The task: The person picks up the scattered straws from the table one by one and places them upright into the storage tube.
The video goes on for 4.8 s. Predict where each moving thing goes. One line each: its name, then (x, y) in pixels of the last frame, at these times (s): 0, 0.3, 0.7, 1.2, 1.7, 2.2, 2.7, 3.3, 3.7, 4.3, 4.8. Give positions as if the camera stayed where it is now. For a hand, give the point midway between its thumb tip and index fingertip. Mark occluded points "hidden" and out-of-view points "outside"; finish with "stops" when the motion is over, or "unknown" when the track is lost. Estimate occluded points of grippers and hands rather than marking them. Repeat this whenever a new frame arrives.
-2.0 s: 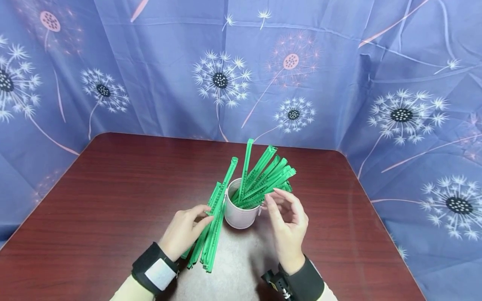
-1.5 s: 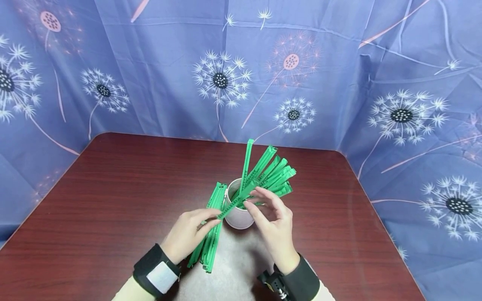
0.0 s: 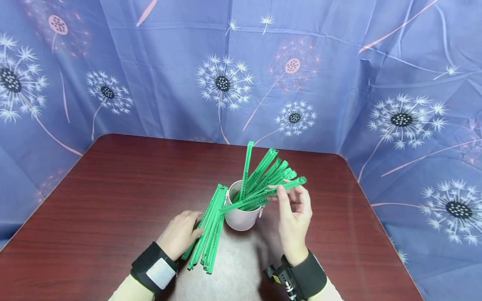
green wrapped straw: (264, 195) (278, 191) (279, 195) (266, 196) hidden hidden hidden hidden hidden hidden hidden
green wrapped straw: hidden hidden hidden hidden (204, 224) (210, 213) (222, 199) (236, 201) (240, 208) (245, 210) (257, 201)
left hand: (205, 222) (203, 225) (201, 229) (198, 230) (196, 235) (199, 233) (209, 223) (220, 220) (224, 223) (225, 229) (207, 235)
right hand: (284, 186) (303, 183) (303, 187) (280, 192) (274, 196) (277, 194) (271, 191) (259, 194) (260, 196) (260, 199) (278, 193)

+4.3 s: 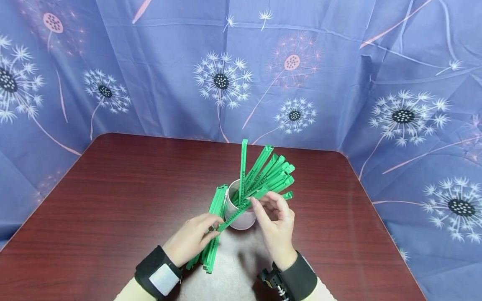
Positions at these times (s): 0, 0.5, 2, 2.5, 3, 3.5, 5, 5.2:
green wrapped straw: (244, 209) (256, 201) (266, 193) (264, 194) hidden hidden hidden hidden
green wrapped straw: hidden hidden (201, 228) (202, 228) (199, 230) (224, 206) (261, 193) (263, 192)
left hand: (225, 229) (207, 234) (203, 234) (202, 234) (198, 235) (213, 227) (212, 235) (208, 238)
right hand: (260, 199) (277, 192) (264, 197) (260, 201) (261, 202) (250, 196) (283, 191) (287, 191)

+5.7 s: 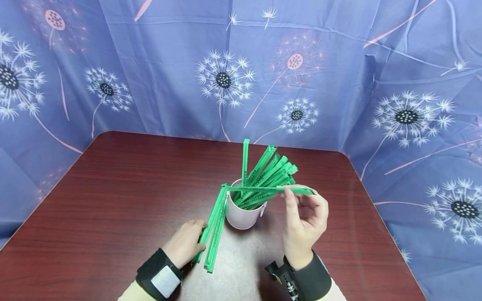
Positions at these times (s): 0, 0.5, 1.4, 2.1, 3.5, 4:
green wrapped straw: (270, 190) (268, 190) (260, 194) hidden hidden hidden
green wrapped straw: (211, 222) (210, 220) (218, 205) (225, 199) (246, 205) (258, 197)
left hand: (208, 236) (206, 235) (208, 232) (214, 227) (225, 223) (215, 223)
right hand: (296, 191) (285, 189) (265, 191) (258, 193) (263, 195) (281, 191)

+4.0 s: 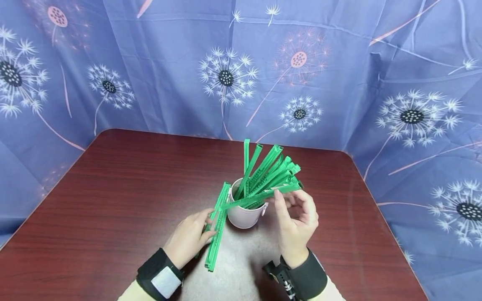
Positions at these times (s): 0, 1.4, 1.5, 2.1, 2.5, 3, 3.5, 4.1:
green wrapped straw: (261, 196) (285, 187) (284, 187) (269, 186) hidden hidden hidden hidden
green wrapped straw: hidden (210, 218) (210, 218) (213, 216) (214, 213) (218, 197) (234, 195) (246, 201)
left hand: (217, 222) (203, 233) (203, 233) (202, 235) (202, 236) (209, 224) (220, 219) (226, 219)
right hand: (283, 191) (311, 186) (310, 186) (283, 188) (275, 190) (277, 191) (262, 190) (256, 197)

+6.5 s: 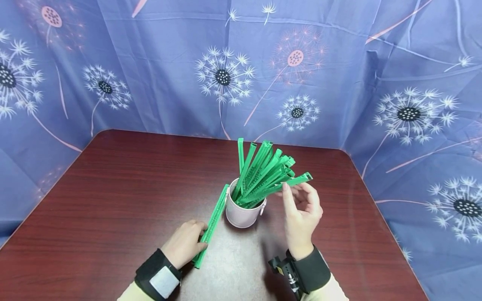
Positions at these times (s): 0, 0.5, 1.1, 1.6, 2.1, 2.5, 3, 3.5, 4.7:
green wrapped straw: (212, 224) (209, 226) (215, 206) (222, 192) (236, 194) (245, 203) (247, 203) (258, 199) (274, 193)
left hand: (209, 238) (204, 238) (207, 231) (213, 221) (222, 220) (228, 223) (229, 224) (219, 236) (204, 243)
right hand: (290, 185) (277, 190) (278, 191) (271, 190) (259, 191) (257, 197) (259, 196) (281, 190) (290, 190)

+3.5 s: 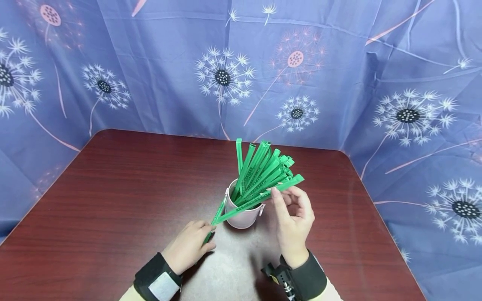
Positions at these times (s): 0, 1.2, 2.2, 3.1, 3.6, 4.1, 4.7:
green wrapped straw: (258, 200) (274, 193) (271, 193) hidden hidden hidden hidden
green wrapped straw: (212, 227) (209, 231) (214, 205) (244, 198) (257, 200) (265, 193) (285, 175)
left hand: (218, 237) (203, 243) (203, 232) (229, 220) (235, 219) (235, 201) (248, 193)
right hand: (281, 191) (289, 191) (285, 191) (265, 190) (268, 193) (285, 181) (305, 166)

